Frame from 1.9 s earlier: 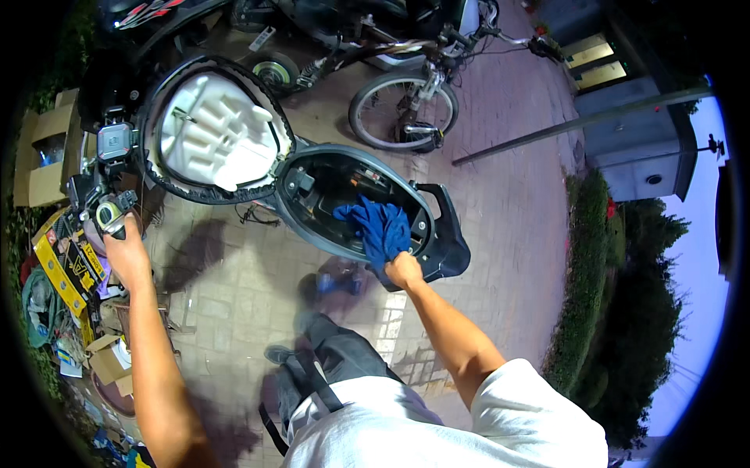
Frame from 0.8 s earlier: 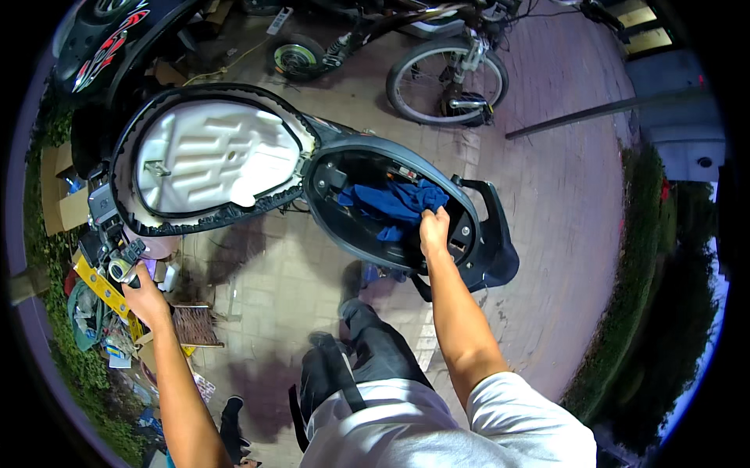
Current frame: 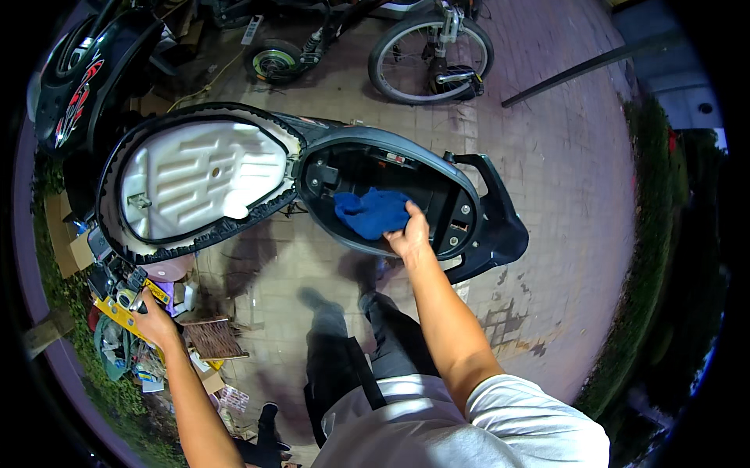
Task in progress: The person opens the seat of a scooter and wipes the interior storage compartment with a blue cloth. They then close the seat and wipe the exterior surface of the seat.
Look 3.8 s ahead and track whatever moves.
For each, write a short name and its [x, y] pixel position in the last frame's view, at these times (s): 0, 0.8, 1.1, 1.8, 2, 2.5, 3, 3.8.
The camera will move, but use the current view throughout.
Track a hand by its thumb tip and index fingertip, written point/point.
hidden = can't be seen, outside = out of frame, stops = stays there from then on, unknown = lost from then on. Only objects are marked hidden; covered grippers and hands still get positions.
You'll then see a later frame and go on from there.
blue cloth: [373, 213] [360, 188] [385, 191] [358, 177] [356, 186] [343, 165] [360, 192] [332, 168]
left hand: [144, 287]/[144, 296] [141, 298]/[147, 303] [141, 293]/[145, 300] [139, 287]/[141, 286] [137, 289]/[141, 289] [145, 290]/[144, 290] [145, 308]/[149, 311] [150, 303]/[154, 311]
right hand: [409, 203]/[400, 201] [413, 180]/[398, 177] [435, 185]/[433, 177] [389, 172]/[384, 166] [395, 170]/[385, 168] [363, 166]/[355, 165] [351, 159]/[350, 153] [353, 145]/[357, 143]

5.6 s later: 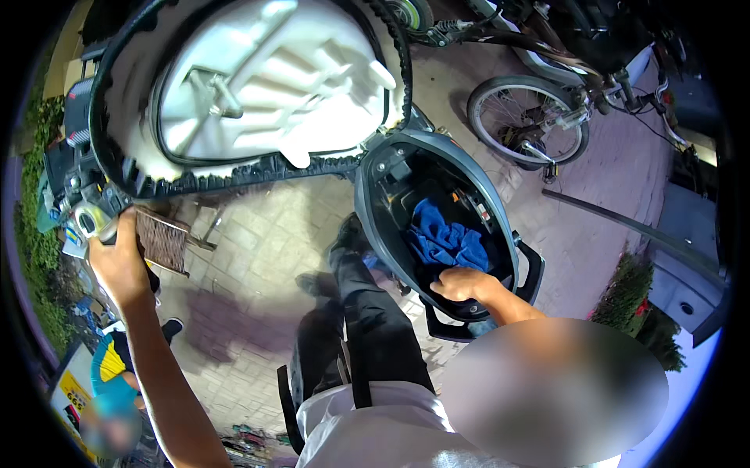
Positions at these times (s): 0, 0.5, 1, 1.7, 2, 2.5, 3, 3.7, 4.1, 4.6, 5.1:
blue cloth: [445, 240] [427, 240] [442, 246] [558, 376] [503, 305] [462, 252] [440, 272] [439, 271] [437, 270] [445, 251] [438, 271]
left hand: [127, 219]/[122, 220] [126, 202]/[126, 206] [131, 195]/[123, 192] [144, 173]/[132, 173] [138, 183]/[128, 183] [130, 206]/[127, 210] [124, 210]/[122, 218] [121, 203]/[121, 214] [119, 205]/[120, 214] stops
right hand: [433, 275]/[440, 272] [420, 204]/[428, 199] [466, 242]/[475, 245] [623, 442]/[630, 428] [475, 235]/[478, 228] [410, 205]/[411, 186] [402, 220]/[395, 207] [401, 217]/[394, 196] [402, 216]/[393, 200] [401, 195]/[400, 194] [400, 226]/[393, 218]

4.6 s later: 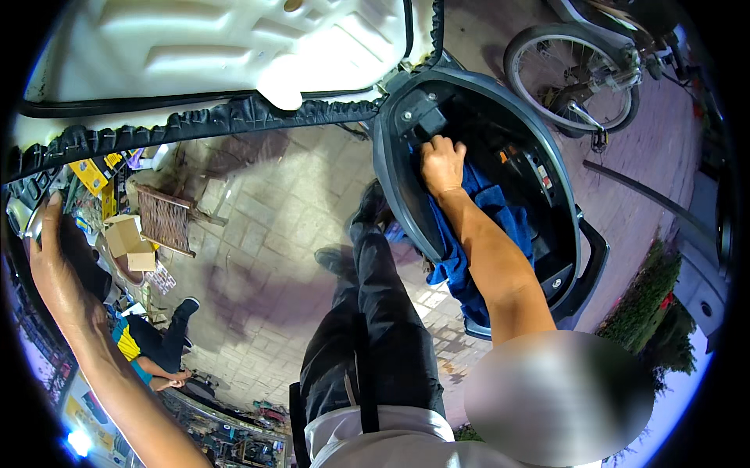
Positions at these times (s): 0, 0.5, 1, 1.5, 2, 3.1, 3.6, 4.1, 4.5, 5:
blue cloth: [483, 225] [474, 249] [482, 225] [480, 220] [471, 212] [462, 208] [465, 209] [434, 197] [426, 187] [434, 170]
left hand: [53, 197]/[60, 201] [59, 201]/[64, 204] [61, 202]/[68, 214] stops
right hand: [427, 155]/[427, 154] [427, 193]/[419, 184] [415, 180]/[413, 163] [417, 160]/[422, 153] [425, 144]/[423, 140] [404, 162]/[418, 143] [405, 160]/[415, 148] [442, 116]/[445, 110] [444, 126]/[447, 128] [470, 121]/[469, 122]

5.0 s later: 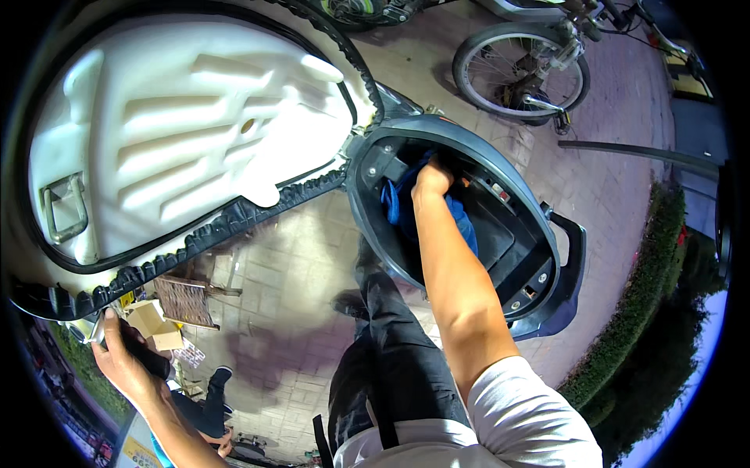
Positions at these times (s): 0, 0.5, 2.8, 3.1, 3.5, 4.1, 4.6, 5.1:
blue cloth: [410, 206] [440, 211] [460, 211] [443, 230] [404, 199] [434, 226] [432, 188] [429, 280]
left hand: [104, 310]/[111, 319] [103, 309]/[111, 320] [154, 307]/[150, 305] [120, 339]/[125, 343] [116, 336]/[123, 340] [114, 341]/[119, 344] [113, 335]/[114, 337] [215, 403]/[221, 402]
right hand: [430, 153]/[430, 153] [407, 153]/[413, 147] [420, 167]/[427, 156] [400, 188]/[411, 190] [432, 166]/[432, 169] [438, 153]/[435, 144] [454, 200]/[476, 177] [463, 320]/[460, 315]

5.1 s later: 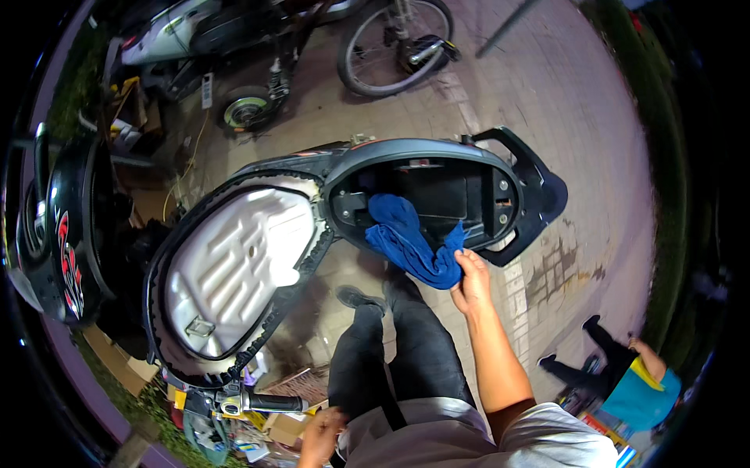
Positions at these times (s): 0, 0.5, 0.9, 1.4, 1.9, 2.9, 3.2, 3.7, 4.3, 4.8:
blue cloth: [410, 242] [397, 213] [394, 227] [395, 232] [395, 226] [391, 228] [380, 219] [390, 213] [406, 210] [411, 208]
left hand: [332, 413]/[338, 411] [373, 208]/[371, 206] [368, 179]/[361, 172] [388, 187]/[385, 175] [391, 183]/[389, 173] [387, 186]/[387, 176] [411, 186]/[407, 182] [426, 187]/[421, 175] [446, 186]/[441, 175] [454, 185]/[444, 169]
right hand: [454, 251]/[450, 249] [378, 224]/[376, 206] [526, 204]/[531, 187] [566, 180]/[571, 173] [565, 180]/[570, 172] [560, 180]/[566, 174] [559, 182]/[565, 175] [557, 181]/[564, 175] stops

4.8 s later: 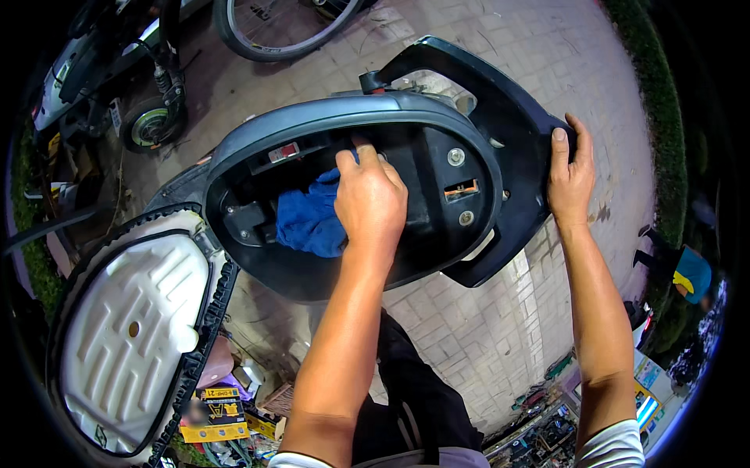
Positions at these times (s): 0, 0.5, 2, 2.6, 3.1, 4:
blue cloth: [314, 218] [318, 213] [319, 216] [315, 217] [329, 215] [320, 209]
left hand: [382, 162]/[360, 137] [386, 168]/[352, 156] [288, 170]/[284, 150] [290, 173]/[285, 151] [297, 172]/[284, 156] [304, 174]/[300, 160]
right hand: [561, 130]/[571, 117] [560, 131]/[571, 119] [584, 130]/[586, 120] [584, 132]/[585, 121] [580, 128]/[583, 119] [577, 127]/[580, 118]

